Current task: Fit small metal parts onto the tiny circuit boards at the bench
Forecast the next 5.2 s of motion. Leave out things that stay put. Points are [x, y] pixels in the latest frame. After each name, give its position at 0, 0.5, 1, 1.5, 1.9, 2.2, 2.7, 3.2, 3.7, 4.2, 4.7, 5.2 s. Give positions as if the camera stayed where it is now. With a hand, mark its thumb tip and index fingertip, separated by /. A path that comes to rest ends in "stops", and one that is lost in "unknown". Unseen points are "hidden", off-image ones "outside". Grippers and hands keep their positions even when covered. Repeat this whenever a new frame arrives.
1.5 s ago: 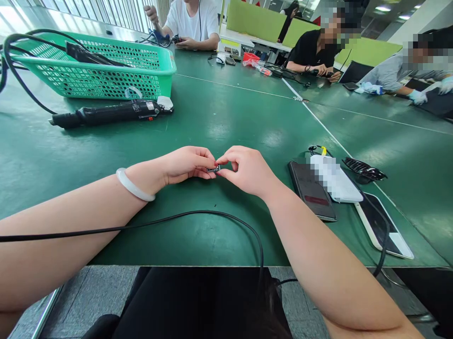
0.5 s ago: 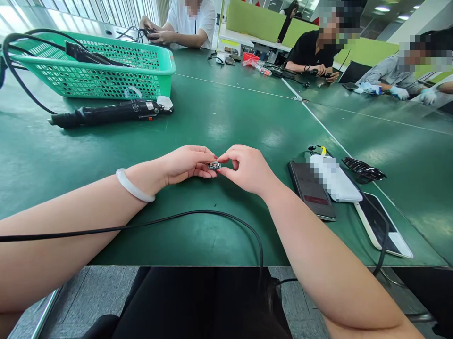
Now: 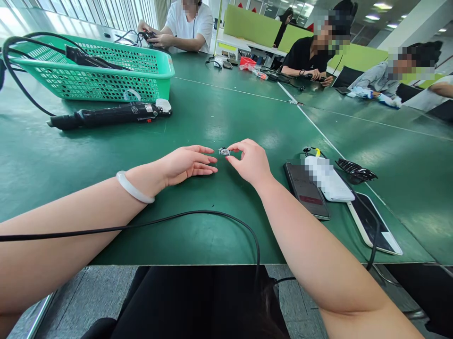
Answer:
tiny circuit board: [224, 152] [220, 153] [202, 155] [115, 145] [119, 140] [120, 141] [120, 141] hidden hidden hidden hidden hidden
tiny circuit board: hidden hidden hidden hidden hidden hidden hidden [184, 139] [206, 146] [203, 147] [206, 157] [205, 153]
left hand: [214, 161]/[215, 152] [214, 159]/[215, 153] [210, 160]/[212, 157] [123, 142]/[114, 133] [117, 146]/[110, 142] [127, 144]/[115, 139] [127, 127]/[110, 126] [191, 144]/[191, 145] [209, 142]/[217, 143] [209, 145]/[215, 148] [213, 153]/[220, 158] [209, 148]/[218, 153]
right hand: [229, 157]/[227, 152] [224, 157]/[223, 153] [206, 162]/[210, 163] [211, 159]/[216, 163] [212, 157]/[217, 163] [213, 156]/[218, 163] [214, 156]/[219, 165] [217, 156]/[219, 166] [217, 156]/[219, 165] [232, 160]/[245, 183] [225, 167]/[235, 188] [245, 143]/[243, 166]

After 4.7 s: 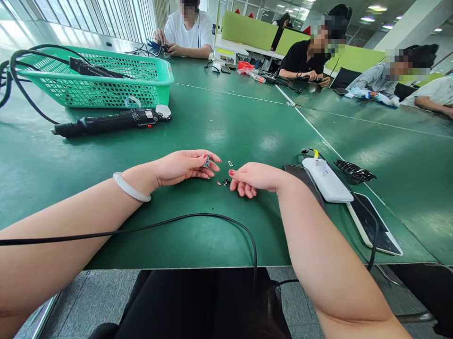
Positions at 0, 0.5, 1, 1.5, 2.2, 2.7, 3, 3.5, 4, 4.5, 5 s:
tiny circuit board: [206, 162] [204, 157] [199, 149] [205, 158] [212, 165] [206, 162] [211, 164] stops
small black and silver metal part: [226, 182] [226, 182] [226, 182] [222, 183] [206, 211] [202, 213] [217, 163] hidden hidden hidden hidden
left hand: [212, 158]/[219, 162] [209, 152]/[217, 157] [207, 149]/[214, 144] [210, 161]/[216, 153] [216, 176]/[222, 163] [210, 171]/[215, 159] [216, 176]/[221, 164] [218, 171]/[224, 159] [219, 163]/[222, 155] [216, 169]/[218, 154] [215, 171]/[221, 154]
right hand: [225, 171]/[234, 191] [244, 147]/[242, 170] [229, 167]/[223, 165] [222, 177]/[219, 183] [220, 164]/[219, 167] [205, 212]/[205, 216] [216, 163]/[214, 162] [218, 158]/[216, 156] [217, 159]/[214, 158] [216, 159]/[215, 163] [219, 159]/[217, 163]

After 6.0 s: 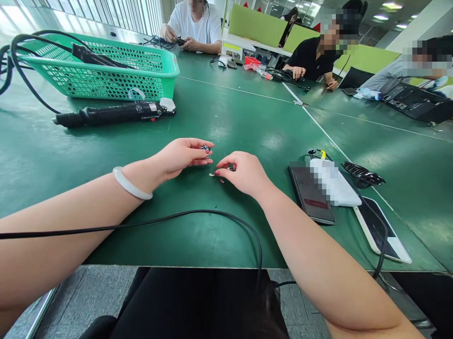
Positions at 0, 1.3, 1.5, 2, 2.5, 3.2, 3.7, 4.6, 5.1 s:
tiny circuit board: [206, 150] [211, 156] [213, 163] [217, 168] [218, 167] [211, 158] [214, 158] stops
tiny copper metal piece: [222, 181] [222, 181] [221, 171] hidden hidden hidden hidden hidden hidden
left hand: [212, 154]/[215, 147] [215, 162]/[212, 154] [217, 170]/[215, 160] [219, 175]/[219, 165] [220, 173]/[220, 164] [214, 163]/[213, 155] [217, 164]/[213, 158] [219, 163]/[216, 156] [223, 166]/[217, 157]
right hand: [217, 171]/[217, 171] [223, 178]/[223, 182] [223, 170]/[224, 173] [225, 164]/[225, 168] [221, 161]/[222, 164] [225, 164]/[222, 167] [219, 157]/[219, 158] [218, 158]/[221, 157] [225, 159]/[224, 158]

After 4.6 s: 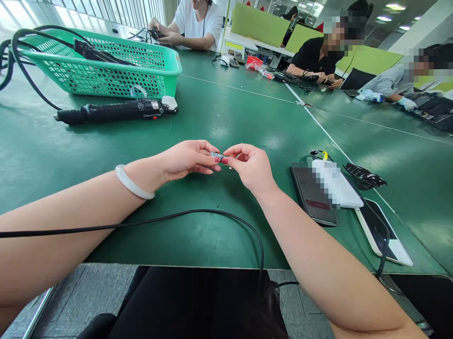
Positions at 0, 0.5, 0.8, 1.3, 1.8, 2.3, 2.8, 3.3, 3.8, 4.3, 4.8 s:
small oval metal bracket: [231, 169] [231, 169] [233, 168] [229, 169] [229, 166] [224, 158] hidden hidden hidden hidden hidden
left hand: [221, 162]/[219, 155] [225, 165]/[220, 156] [224, 166]/[216, 156] [221, 166]/[219, 160] [215, 167]/[217, 162] [215, 164]/[217, 158] [220, 169]/[220, 162] [220, 168]/[220, 164] stops
right hand: [221, 158]/[223, 156] [228, 158]/[226, 158] [235, 171]/[233, 169] [235, 170]/[233, 173] [236, 166]/[232, 164] [233, 156]/[228, 162] [225, 157]/[220, 164] [226, 157]/[221, 164] [223, 163]/[219, 158] [222, 162]/[219, 161] [221, 164]/[217, 162]

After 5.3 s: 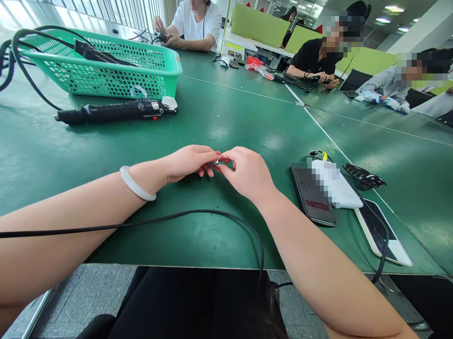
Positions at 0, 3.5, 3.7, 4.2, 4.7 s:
tiny circuit board: hidden [133, 119] [167, 127] [201, 137] [206, 143]
left hand: [224, 156]/[221, 165] [144, 122]/[144, 123] [172, 130]/[178, 131] [206, 141]/[211, 133] [211, 146]/[216, 137]
right hand: [220, 165]/[218, 164] [227, 159]/[225, 154] [228, 158]/[225, 154] [222, 165]/[218, 157] [223, 166]/[217, 165]

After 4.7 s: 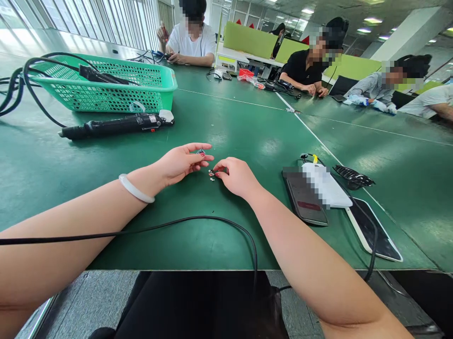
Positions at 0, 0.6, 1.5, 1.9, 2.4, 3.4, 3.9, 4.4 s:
tiny circuit board: [201, 153] [205, 163] [208, 164] [211, 167] [212, 164] [212, 162] stops
left hand: [206, 155]/[210, 147] [202, 166]/[213, 157] [209, 165]/[211, 160] [215, 166]/[218, 160] [218, 162]/[221, 159] [216, 171]/[222, 155] [215, 170]/[221, 154] [214, 170]/[219, 153]
right hand: [218, 173]/[213, 172] [212, 174]/[210, 171] [219, 165]/[214, 167] [216, 167]/[212, 167] [217, 164]/[212, 165] [219, 162]/[216, 162] stops

